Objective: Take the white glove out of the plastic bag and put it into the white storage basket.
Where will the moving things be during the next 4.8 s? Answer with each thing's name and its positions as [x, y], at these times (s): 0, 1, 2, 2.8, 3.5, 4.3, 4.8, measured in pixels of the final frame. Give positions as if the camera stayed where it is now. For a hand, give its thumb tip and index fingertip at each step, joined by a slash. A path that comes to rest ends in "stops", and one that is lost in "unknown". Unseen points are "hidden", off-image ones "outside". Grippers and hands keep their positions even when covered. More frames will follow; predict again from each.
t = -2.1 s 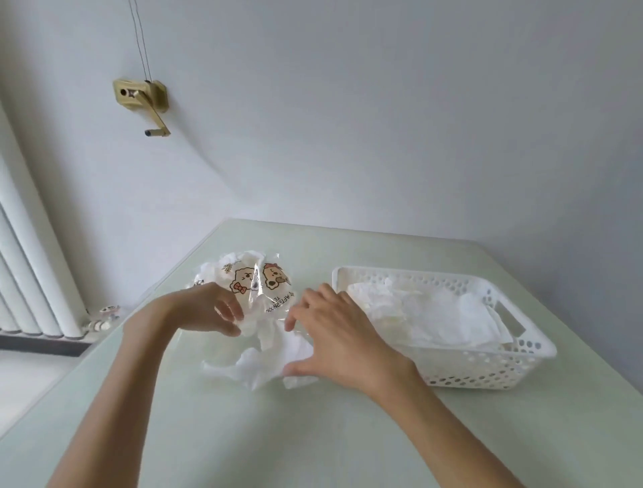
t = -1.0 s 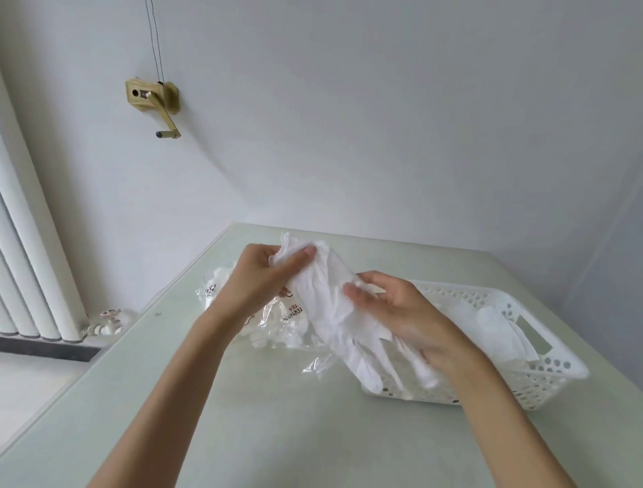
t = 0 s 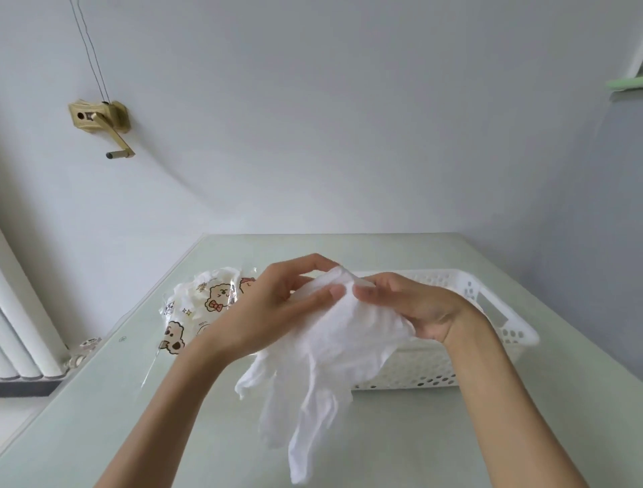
clear plastic bag with bear print: [203, 307] [203, 307] [203, 307] [196, 325] [206, 304] [176, 295] [187, 297]
white glove: [327, 347] [406, 306] [388, 315] stops
left hand: [344, 285]/[349, 283] [373, 271]/[363, 272] [291, 332]/[286, 261] [193, 326]/[195, 344] [179, 238]/[181, 237] [91, 210]/[111, 218] [124, 224]/[133, 227]
right hand: [345, 293]/[328, 305] [438, 274]/[456, 289] [404, 293]/[396, 273] [268, 386]/[264, 395] [276, 402]/[278, 380] [254, 359]/[241, 375] [259, 337]/[243, 351]

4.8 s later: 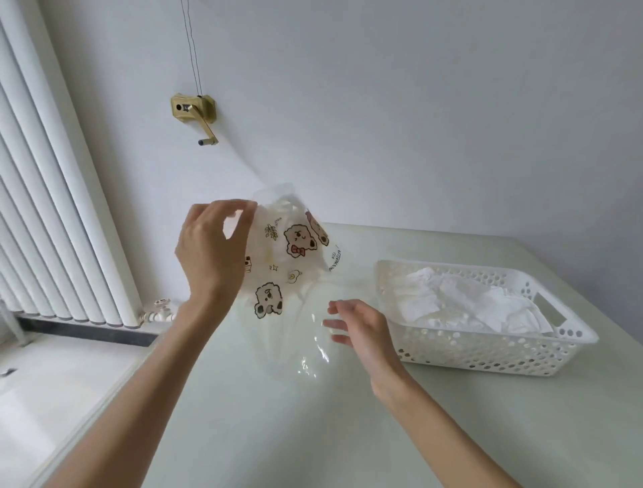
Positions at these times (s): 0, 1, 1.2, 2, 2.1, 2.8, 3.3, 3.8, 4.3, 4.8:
clear plastic bag with bear print: [286, 264] [280, 312] [276, 316] [277, 289] [278, 289] [280, 297] [277, 287] [273, 289] stops
white glove: hidden hidden hidden [325, 329] [325, 319] [341, 288] [346, 290] [350, 303] [348, 282] [354, 284]
left hand: [250, 200]/[253, 204] [264, 267]/[258, 288] [266, 270]/[266, 292] [312, 346]/[317, 304] [314, 346]/[313, 309] [335, 301]/[332, 281] [315, 304]/[314, 290] [337, 326]/[344, 293] [334, 318]/[335, 284] [351, 317]/[351, 288]
right hand: [337, 304]/[325, 313] [306, 324]/[311, 317] [304, 321]/[291, 323] [327, 307]/[336, 320] [328, 289]/[339, 305] [341, 252]/[350, 276] [358, 246]/[370, 273] [353, 310]/[366, 302] [358, 261]/[365, 260] [352, 288]/[348, 276]

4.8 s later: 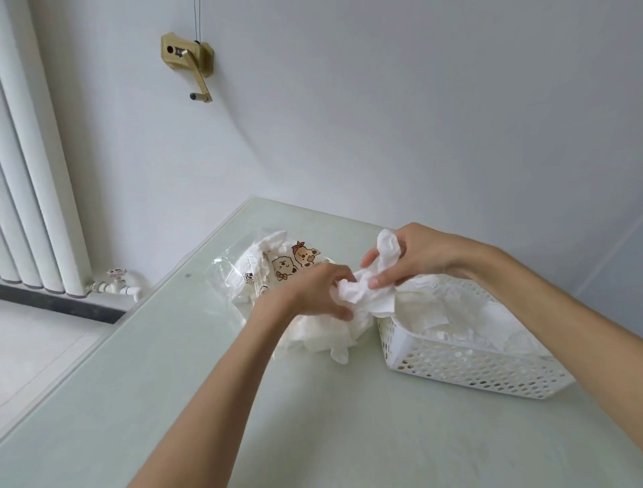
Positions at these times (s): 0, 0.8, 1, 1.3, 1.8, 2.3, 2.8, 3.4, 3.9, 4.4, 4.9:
white glove: [370, 284] [429, 244] [430, 240] [437, 260] [423, 281] [504, 295] [508, 302] [410, 243] [433, 309] [437, 310] [432, 310]
left hand: [353, 318]/[354, 286] [348, 309]/[351, 294] [348, 273]/[355, 266] [451, 237]/[432, 244] [450, 239]/[447, 251] [456, 219]/[447, 241] [499, 266]/[494, 271] [434, 175]/[439, 183] [466, 249]/[446, 244] [412, 273]/[415, 263] [435, 326]/[430, 287]
right hand: [367, 288]/[362, 273] [457, 205]/[455, 203] [458, 207]/[455, 207] [485, 217]/[480, 209] [486, 263]/[491, 234] [535, 243]/[537, 248] [571, 264]/[569, 274] [508, 201]/[491, 208] [516, 283]/[516, 289] [516, 288]/[519, 293] [466, 333]/[471, 308]

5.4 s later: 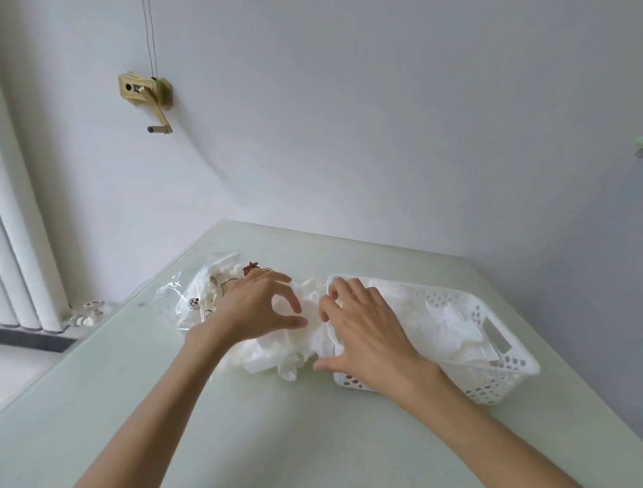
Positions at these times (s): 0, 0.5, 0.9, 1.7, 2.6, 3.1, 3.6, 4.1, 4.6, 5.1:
white glove: hidden [292, 300] [256, 286] [237, 270] [384, 270] [439, 308] [468, 291] [346, 247] [412, 316] [425, 323]
left hand: [308, 323]/[301, 313] [268, 320]/[266, 280] [249, 258]/[242, 269] [244, 227]/[232, 268] [395, 230]/[394, 255] [419, 278]/[407, 290] [413, 256]/[411, 254] [305, 199]/[302, 202] [394, 275]/[403, 277] [420, 300]/[423, 285]
right hand: [312, 375]/[328, 326] [309, 275]/[305, 283] [279, 290]/[292, 257] [275, 231]/[272, 238] [432, 285]/[430, 216] [461, 259]/[450, 268] [528, 230]/[518, 240] [387, 209]/[395, 214] [459, 291]/[466, 295] [460, 300]/[470, 279]

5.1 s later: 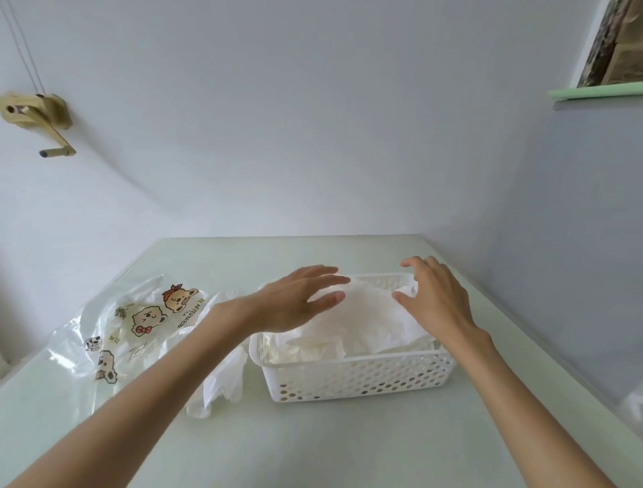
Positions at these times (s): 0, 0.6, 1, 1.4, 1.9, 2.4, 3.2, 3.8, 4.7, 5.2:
clear plastic bag with bear print: [139, 337] [139, 337] [139, 337] [126, 323] [120, 333] [124, 332] [135, 335] stops
white glove: [357, 317] [347, 323] [304, 325] [304, 325] [304, 325] [304, 325] hidden hidden hidden hidden
white glove: hidden hidden hidden [208, 328] [208, 316] [253, 281] [291, 273] [317, 292] [310, 290] [268, 268]
left hand: [345, 295]/[353, 277] [338, 358]/[323, 300] [258, 294]/[278, 283] [175, 357]/[189, 334] [198, 354]/[191, 321] [196, 351]/[189, 324] [269, 263]/[276, 274] [275, 272]/[292, 277] [284, 262]/[252, 302] [232, 251]/[234, 255]
right hand: [395, 284]/[403, 260] [373, 353]/[372, 305] [347, 291]/[336, 277] [201, 377]/[225, 335] [222, 285]/[233, 304] [278, 237]/[282, 268] [342, 242]/[315, 242] [338, 244]/[338, 243] [354, 227]/[374, 259] [320, 233]/[313, 208]

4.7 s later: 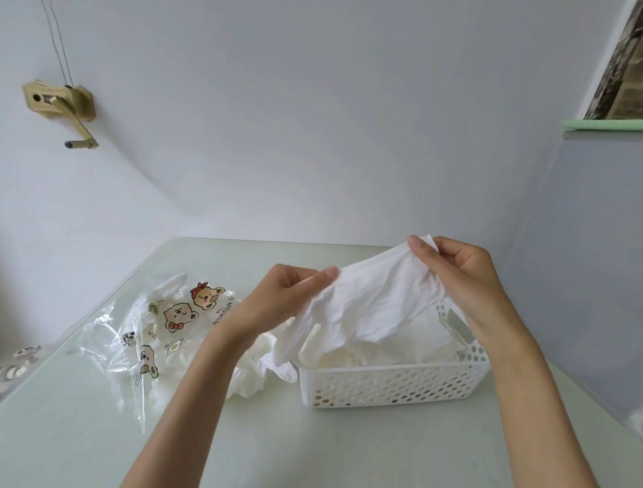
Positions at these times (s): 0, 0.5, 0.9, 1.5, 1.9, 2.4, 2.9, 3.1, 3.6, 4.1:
clear plastic bag with bear print: [171, 332] [171, 332] [171, 332] [171, 332] [171, 332] [171, 332] [171, 332] [171, 332] [152, 331] [153, 331]
white glove: [367, 297] [324, 273] [246, 269] [345, 320] [379, 321] [378, 324] [365, 327] stops
white glove: hidden hidden hidden hidden hidden hidden hidden [264, 347] [245, 340] [262, 276]
left hand: [335, 268]/[304, 305] [287, 254]/[285, 258] [252, 234]/[249, 228] [330, 283]/[318, 294] [359, 276]/[349, 273] [368, 341]/[340, 301] [348, 298]/[331, 288] [257, 309]/[256, 290] [208, 349]/[203, 307] [219, 348]/[209, 307]
right hand: [410, 238]/[419, 270] [369, 242]/[362, 217] [269, 257]/[271, 261] [382, 283]/[389, 298] [419, 292]/[428, 295] [390, 335]/[399, 304] [394, 326]/[395, 297] [356, 310]/[351, 293] [252, 324]/[253, 324] [290, 239]/[277, 243]

